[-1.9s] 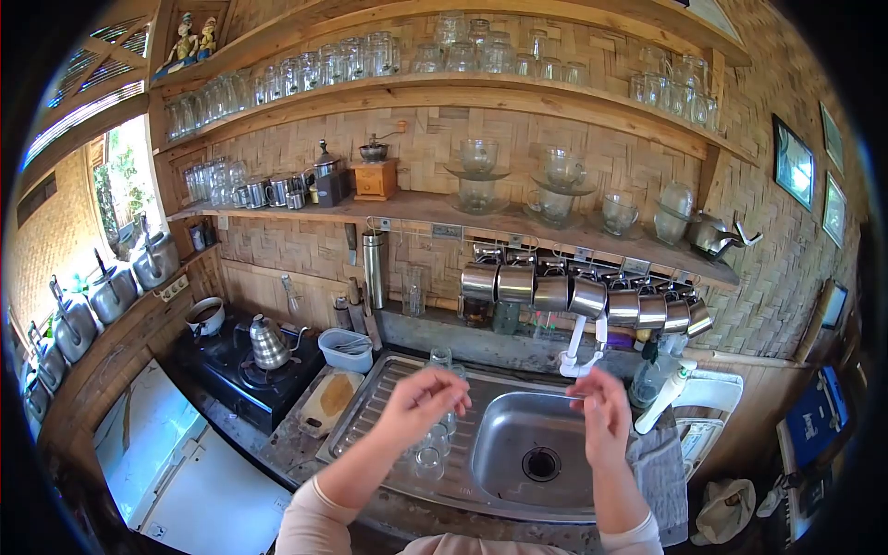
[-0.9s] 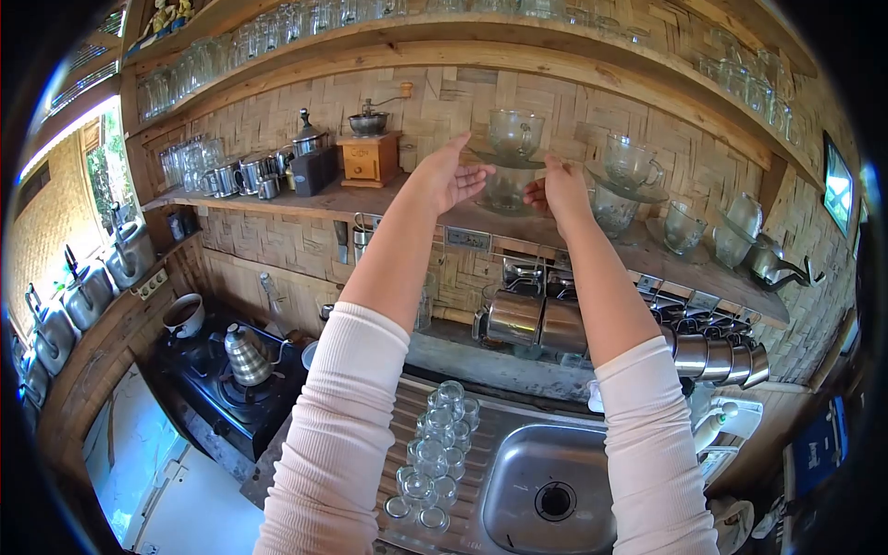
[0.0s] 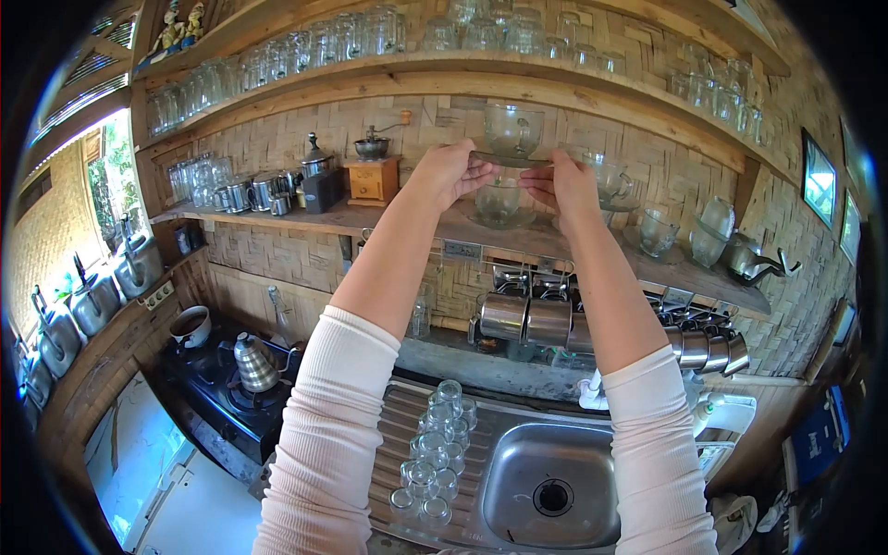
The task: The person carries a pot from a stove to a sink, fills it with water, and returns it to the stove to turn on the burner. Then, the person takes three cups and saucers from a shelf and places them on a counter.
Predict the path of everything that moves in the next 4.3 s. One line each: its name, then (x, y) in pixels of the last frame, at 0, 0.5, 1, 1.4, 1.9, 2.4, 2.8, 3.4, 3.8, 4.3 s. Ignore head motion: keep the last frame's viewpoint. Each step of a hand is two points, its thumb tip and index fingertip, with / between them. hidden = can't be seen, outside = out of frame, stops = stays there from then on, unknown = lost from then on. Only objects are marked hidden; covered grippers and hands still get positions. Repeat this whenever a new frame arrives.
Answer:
clear glass cup and saucer: (512, 139) (551, 201) (560, 413) (535, 503) (522, 531) (544, 540) outside hidden hidden hidden
left hand: (472, 144)/(482, 152) (487, 196)/(494, 207) (493, 427)/(497, 402) (479, 512)/(484, 481) (466, 544)/(472, 517) (484, 538)/(500, 516) outside unknown
right hand: (555, 152)/(539, 165) (619, 214)/(597, 227) (607, 445)/(600, 403) (572, 525)/(566, 485) (555, 553)/(548, 520) (575, 551)/(569, 544) outside unknown

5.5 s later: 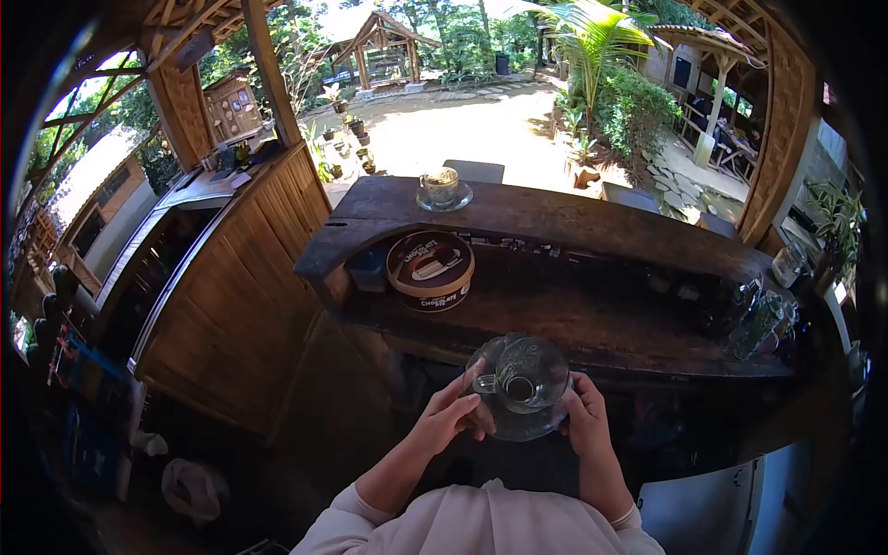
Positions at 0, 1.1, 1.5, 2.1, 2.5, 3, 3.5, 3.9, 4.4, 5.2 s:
clear glass cup and saucer: (522, 383) (530, 203) (512, 194) (506, 196) stops
left hand: (473, 398)/(480, 364) (497, 208)/(497, 205) (485, 198)/(484, 200) (481, 202)/(476, 203) (480, 202)/(475, 205) (479, 202)/(473, 205) (478, 202)/(472, 203) (476, 204)/(472, 205) (472, 238)/(472, 235) (596, 303)/(603, 302)
right hand: (566, 388)/(557, 376) (558, 209)/(553, 209) (537, 200)/(537, 201) (527, 202)/(530, 205) (525, 203)/(528, 206) (522, 204)/(529, 203) (521, 203)/(529, 203) (527, 204)/(534, 202) (533, 234)/(534, 225) (654, 346)/(657, 337)

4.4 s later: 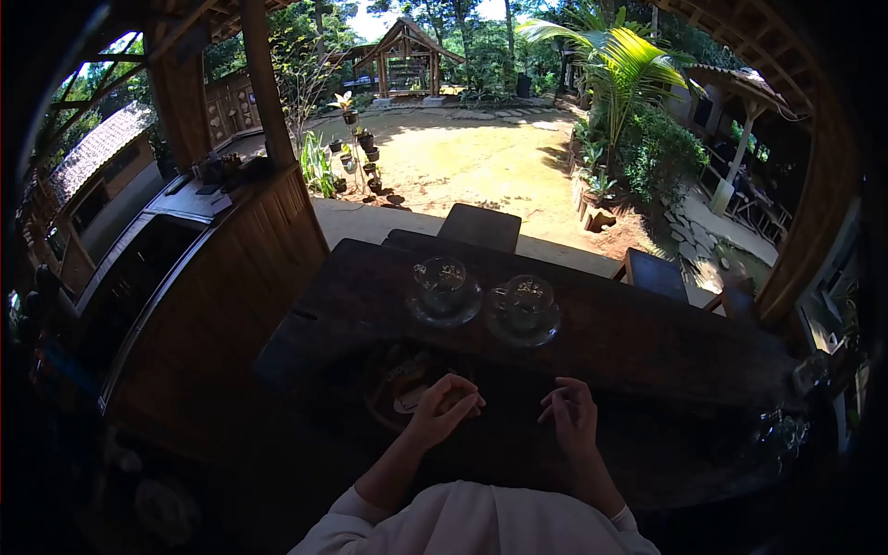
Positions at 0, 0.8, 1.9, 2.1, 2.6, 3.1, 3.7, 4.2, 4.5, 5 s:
left hand: (474, 396)/(475, 390) (611, 508)/(619, 505) unknown
right hand: (556, 395)/(559, 380) (656, 552)/(662, 543) unknown

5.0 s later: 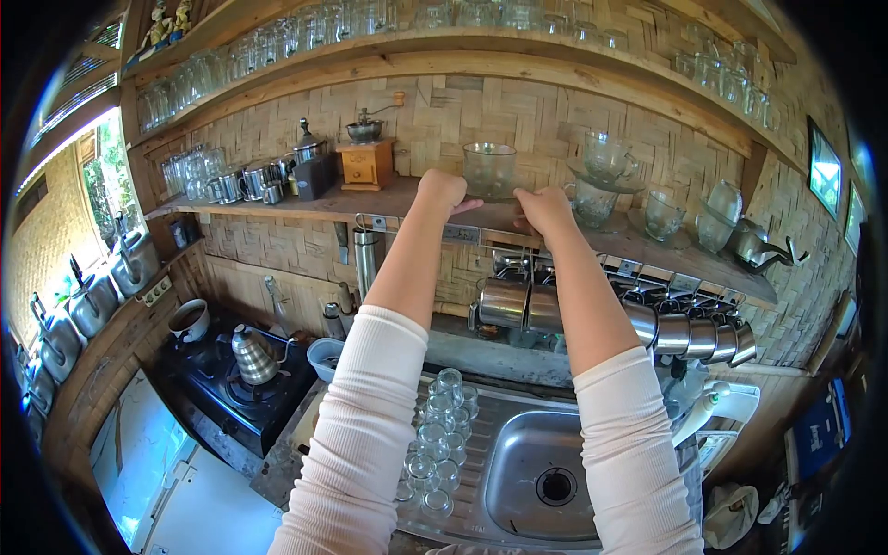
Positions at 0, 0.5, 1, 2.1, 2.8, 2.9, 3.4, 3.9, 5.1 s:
clear glass cup and saucer: (488, 175) (522, 232) (529, 469) outside hidden hidden hidden hidden hidden
left hand: (464, 183)/(466, 179) (469, 244)/(471, 239) (474, 481)/(475, 439) outside/(514, 527) unknown
right hand: (517, 194)/(522, 209) (574, 258)/(569, 251) (580, 489)/(585, 446) outside unknown

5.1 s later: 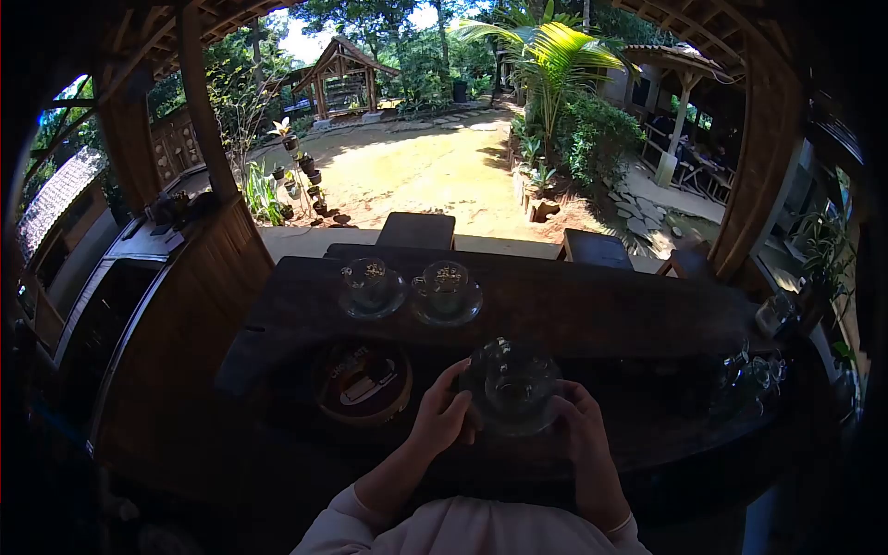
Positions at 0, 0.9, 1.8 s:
clear glass cup and saucer: (512, 384) (526, 304) (521, 299)
left hand: (469, 397)/(471, 364) (504, 331)/(496, 315) (505, 326)/(498, 315)
right hand: (558, 397)/(555, 384) (556, 301)/(554, 300) (549, 290)/(549, 289)

